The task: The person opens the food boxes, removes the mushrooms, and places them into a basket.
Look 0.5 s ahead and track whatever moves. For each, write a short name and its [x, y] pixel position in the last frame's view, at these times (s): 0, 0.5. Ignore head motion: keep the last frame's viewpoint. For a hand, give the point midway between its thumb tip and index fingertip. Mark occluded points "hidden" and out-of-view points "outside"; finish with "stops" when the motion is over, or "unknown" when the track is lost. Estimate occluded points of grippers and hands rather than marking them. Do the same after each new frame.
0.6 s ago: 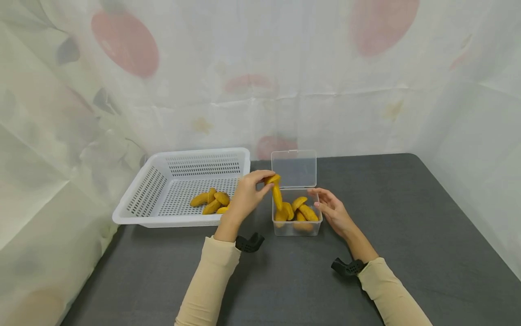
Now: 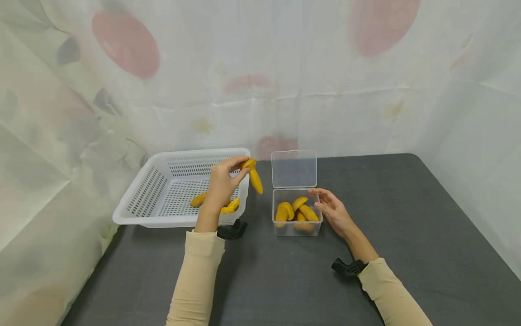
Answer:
yellow mushroom: [254, 175] [239, 167]
left hand: [244, 164] [227, 155]

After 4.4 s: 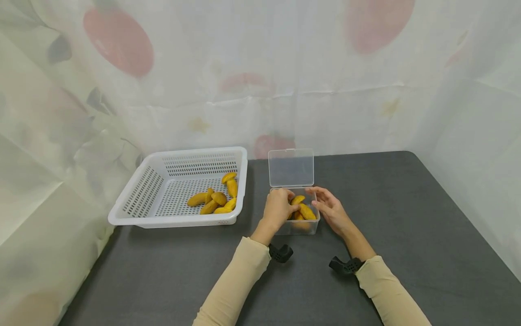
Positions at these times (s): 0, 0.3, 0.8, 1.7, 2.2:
yellow mushroom: [304, 208] [304, 208] [302, 203] [300, 195] [292, 185]
left hand: [293, 203] [293, 202] [291, 194] [289, 185] [280, 175]

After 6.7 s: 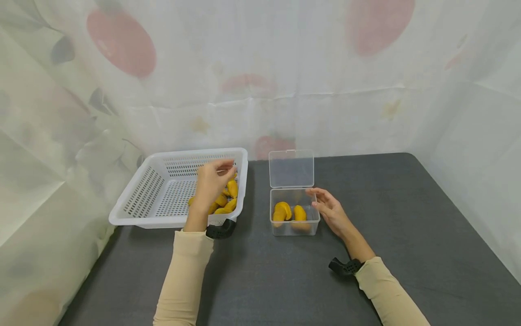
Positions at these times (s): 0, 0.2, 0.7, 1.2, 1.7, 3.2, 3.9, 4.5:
yellow mushroom: [300, 217] [300, 217] [300, 217] [300, 217] [300, 217] [301, 218] [304, 216] [302, 206]
left hand: [229, 165] [235, 169] [258, 182] [278, 196] [290, 206] [295, 223] [297, 218] [293, 211]

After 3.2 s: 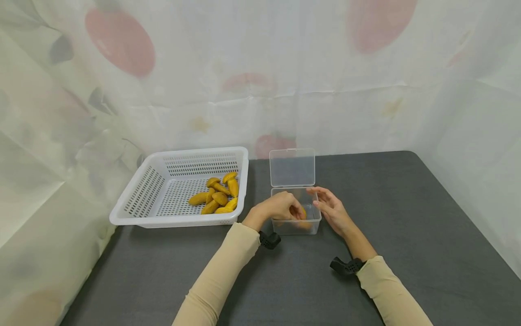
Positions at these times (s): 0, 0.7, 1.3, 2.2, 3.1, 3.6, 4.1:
yellow mushroom: [302, 217] [306, 215] [304, 205] [286, 191] [236, 180] [211, 177] [195, 184]
left hand: [296, 222] [298, 217] [295, 210] [276, 201] [226, 190] [202, 187] [185, 191]

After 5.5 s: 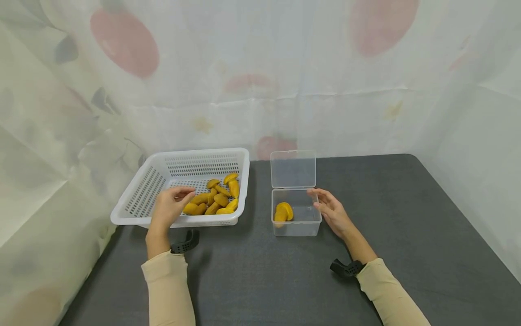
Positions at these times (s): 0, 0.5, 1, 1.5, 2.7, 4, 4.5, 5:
yellow mushroom: [282, 214] [282, 214] [282, 214] [282, 214] [282, 214] hidden [296, 214] [299, 215]
left hand: [189, 193] [211, 188] [229, 190] [238, 191] [276, 202] [297, 208] [294, 210] [296, 213]

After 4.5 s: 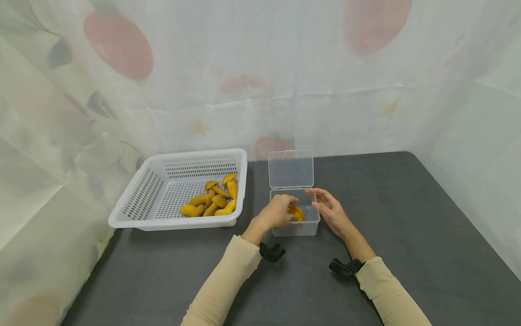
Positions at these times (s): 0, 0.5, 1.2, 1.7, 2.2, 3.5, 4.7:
yellow mushroom: [295, 214] [298, 215] [298, 216] [298, 215] [296, 208] [283, 192] [240, 187]
left hand: [292, 210] [295, 213] [295, 214] [296, 210] [295, 199] [277, 181] [232, 175]

